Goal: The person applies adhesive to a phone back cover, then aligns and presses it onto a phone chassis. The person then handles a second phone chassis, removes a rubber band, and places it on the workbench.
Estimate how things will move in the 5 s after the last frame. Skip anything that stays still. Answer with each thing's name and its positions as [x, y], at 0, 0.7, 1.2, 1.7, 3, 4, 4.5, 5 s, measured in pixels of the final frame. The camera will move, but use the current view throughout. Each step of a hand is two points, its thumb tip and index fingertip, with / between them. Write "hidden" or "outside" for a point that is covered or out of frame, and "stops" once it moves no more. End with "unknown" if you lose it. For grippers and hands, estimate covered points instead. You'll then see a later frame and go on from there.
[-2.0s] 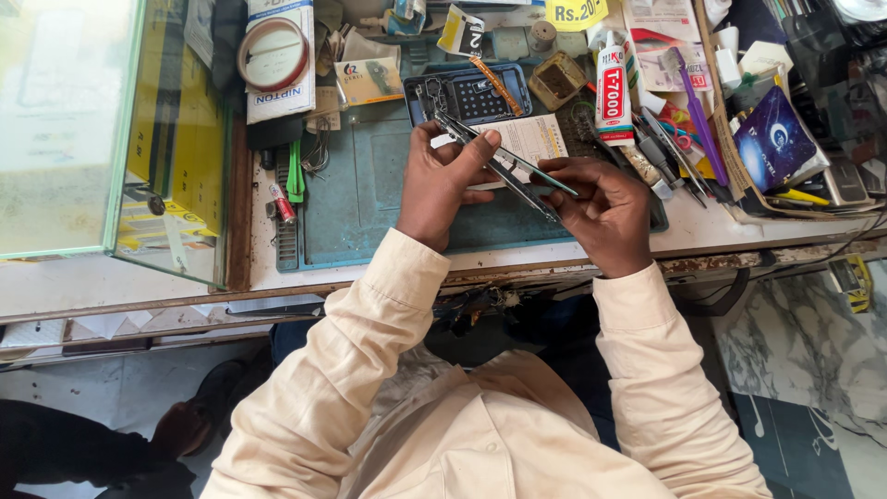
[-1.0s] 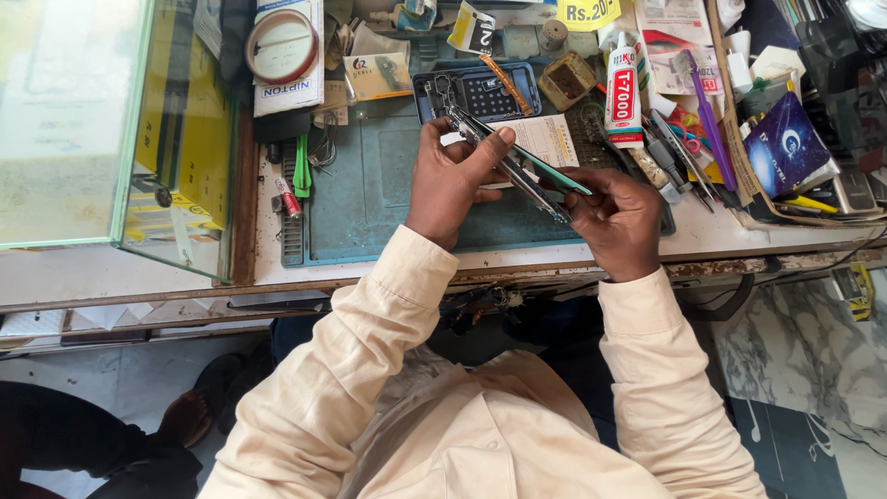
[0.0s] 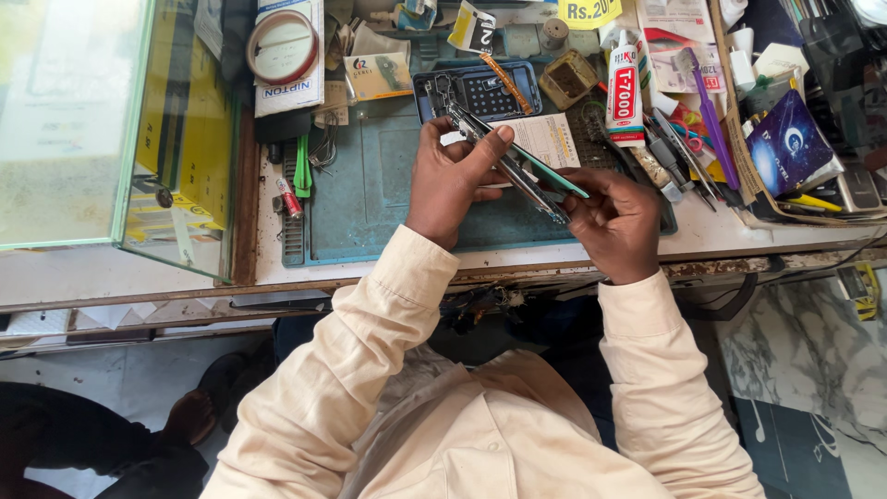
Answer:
black Crown phone panel with green backing: [531, 161] [531, 164] [532, 163] [526, 163] [610, 153] [544, 170] [532, 174] [522, 174]
left hand: [502, 133]/[464, 121] [503, 135]/[465, 120] [506, 134]/[465, 121] [501, 136]/[467, 118] [515, 191]/[466, 66] [523, 201]/[461, 68] [524, 196]/[459, 68] [522, 189]/[458, 70]
right hand: [560, 199]/[563, 174] [557, 207]/[563, 177] [561, 201]/[565, 176] [600, 201]/[567, 175] [599, 225]/[589, 154] [548, 228]/[547, 161] [542, 232]/[539, 167] [535, 232]/[531, 164]

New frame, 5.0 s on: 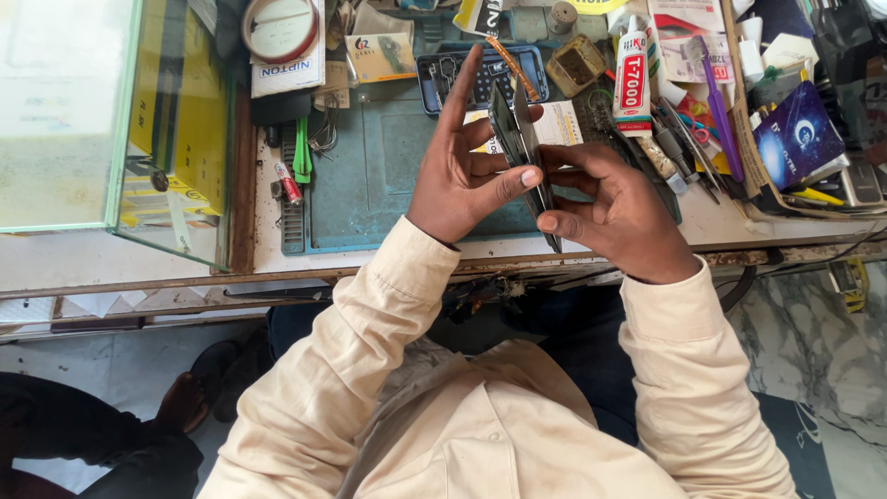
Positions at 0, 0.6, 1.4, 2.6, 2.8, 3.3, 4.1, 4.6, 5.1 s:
phone chassis with exposed battery: [521, 165] [524, 165] [528, 172] [496, 140] [496, 140] [507, 142] [512, 139] [517, 155] [528, 175]
black Crown phone panel with green backing: [535, 162] [533, 163] [535, 169] [502, 138] [502, 137] [513, 139] [518, 134] [521, 153] [533, 174]
left hand: [537, 178]/[471, 52] [542, 185]/[486, 53] [547, 203]/[498, 58] [474, 111]/[461, 75] [475, 111]/[463, 76] [488, 106]/[455, 95] [501, 107]/[469, 97] [511, 136]/[481, 60] [534, 181]/[506, 57]
right hand: [547, 222]/[542, 153] [548, 226]/[543, 147] [543, 236]/[542, 154] [562, 191]/[553, 148] [557, 192]/[552, 147] [541, 197]/[551, 136] [552, 191]/[552, 147] [558, 220]/[551, 179] [591, 245]/[581, 163]

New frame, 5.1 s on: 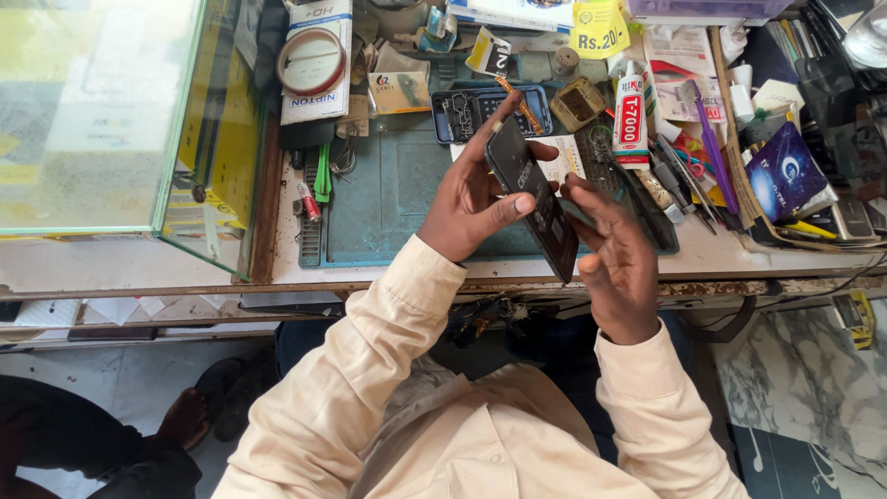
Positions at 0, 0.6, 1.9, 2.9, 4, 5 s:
phone chassis with exposed battery: [529, 198] [552, 205] [577, 293] [599, 275] [601, 287] [584, 301]
black Crown phone panel with green backing: [534, 197] [548, 203] [577, 290] [599, 272] [601, 285] [583, 301]
left hand: [533, 202]/[511, 95] [556, 248]/[540, 117] [547, 256]/[562, 141] [487, 195]/[508, 180] [538, 247]/[550, 241] [557, 274]/[562, 275]
right hand: [586, 262]/[578, 189] [534, 267]/[570, 192] [592, 335]/[571, 266] [582, 312]/[620, 250] [586, 322]/[623, 266] [566, 344]/[608, 287]

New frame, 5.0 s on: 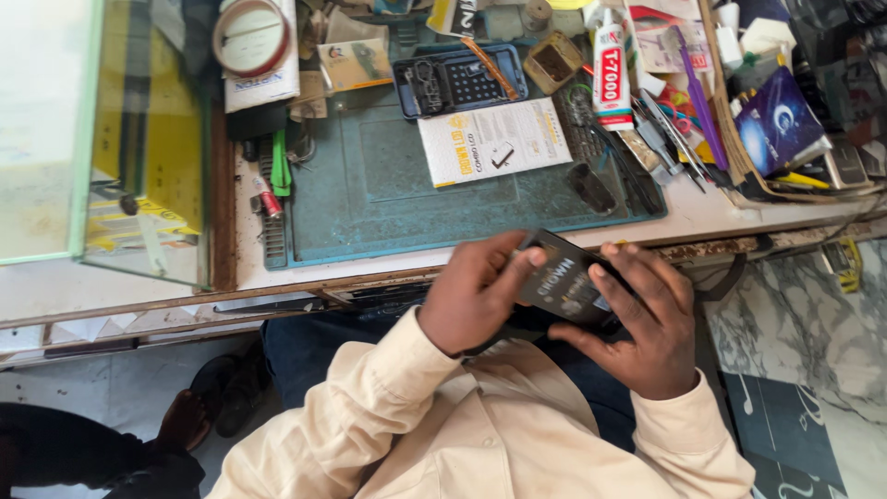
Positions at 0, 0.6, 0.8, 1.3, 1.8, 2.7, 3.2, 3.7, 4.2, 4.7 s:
phone chassis with exposed battery: [571, 281] [580, 287] [588, 293] [590, 292] [599, 292] [586, 281] [570, 271] [575, 272] [585, 267] [577, 264]
black Crown phone panel with green backing: [570, 281] [576, 290] [584, 295] [590, 295] [599, 294] [587, 280] [571, 267] [576, 268] [585, 263] [577, 260]
left hand: [540, 256]/[546, 255] [505, 257]/[536, 246] [511, 263]/[541, 251] [524, 265]/[552, 257] [547, 270]/[565, 270] [521, 236]/[545, 244] [504, 221]/[530, 233] [508, 220]/[533, 233] [514, 219]/[533, 203] [510, 219]/[529, 209]
right hand: [555, 327]/[594, 266] [650, 311]/[644, 279] [654, 316]/[653, 285] [682, 311]/[670, 285] [678, 299]/[658, 276] [674, 321]/[681, 244] [663, 287]/[630, 267] [654, 317]/[632, 276] [623, 332]/[632, 277] [621, 317]/[626, 280]

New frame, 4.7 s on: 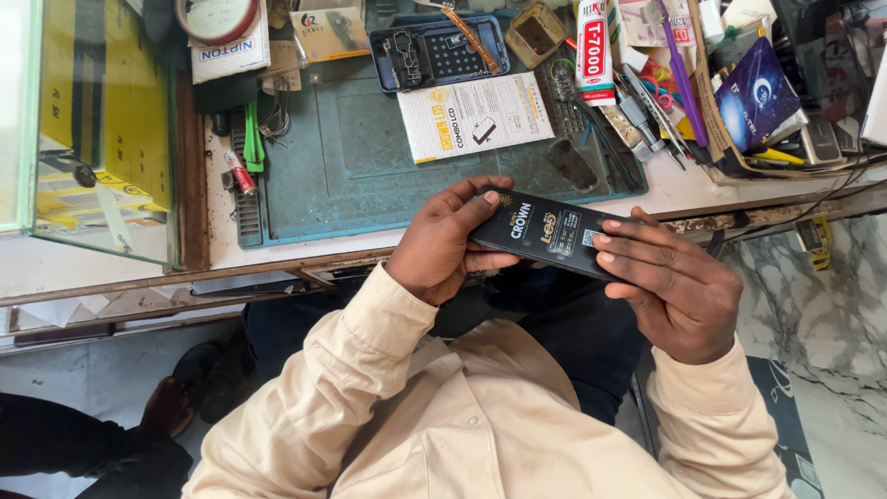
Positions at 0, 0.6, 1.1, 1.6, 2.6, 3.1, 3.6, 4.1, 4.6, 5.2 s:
phone chassis with exposed battery: [557, 238] [568, 237] [569, 233] [558, 211] [564, 219] [571, 212] [554, 260] [545, 255] stops
black Crown phone panel with green backing: [557, 234] [568, 233] [569, 229] [558, 205] [564, 216] hidden hidden hidden hidden hidden
left hand: [491, 195]/[510, 185] [502, 196]/[519, 185] [503, 186]/[526, 184] [528, 229]/[522, 160] [518, 213]/[523, 195] [501, 166]/[493, 147] [530, 254]/[531, 234] [523, 251]/[523, 241] [527, 249]/[526, 240] [529, 247]/[529, 238]
right hand: [599, 289]/[604, 253] [583, 285]/[598, 253] [595, 268]/[610, 250] [604, 247]/[618, 221] [592, 243]/[601, 217] [620, 227]/[621, 203] [592, 247]/[582, 226] [626, 248]/[595, 209] [615, 246]/[597, 208] [609, 244]/[598, 210]

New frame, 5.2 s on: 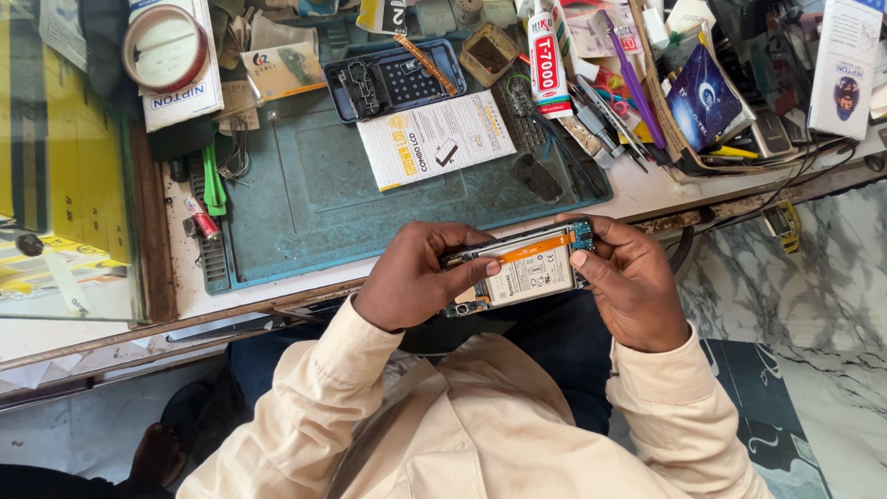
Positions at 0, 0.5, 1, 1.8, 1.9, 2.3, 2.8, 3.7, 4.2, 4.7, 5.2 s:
phone chassis with exposed battery: [518, 269] [520, 269] [530, 251] [537, 283] [534, 289] [530, 295] [530, 297] [552, 289] [586, 326] [614, 341] [600, 334]
black Crown phone panel with green backing: hidden hidden hidden hidden hidden hidden hidden [557, 280] [586, 321] [617, 337] [604, 329]
left hand: [498, 268]/[498, 258] [498, 268]/[499, 257] [498, 254]/[503, 241] [534, 271]/[534, 254] [532, 269]/[535, 257] [528, 270]/[530, 255] [533, 272]/[534, 259] [528, 293]/[530, 273] [547, 386]/[550, 268] [545, 318]/[574, 298] [514, 272]/[542, 293]
right hand: [577, 256]/[563, 223] [590, 259]/[566, 221] [577, 253]/[564, 233] [567, 284]/[550, 259] [563, 288]/[547, 266] [560, 288]/[543, 264] [561, 291]/[546, 268] [565, 306]/[570, 282] [603, 333]/[606, 305] [627, 368]/[644, 336] [626, 364]/[655, 337]

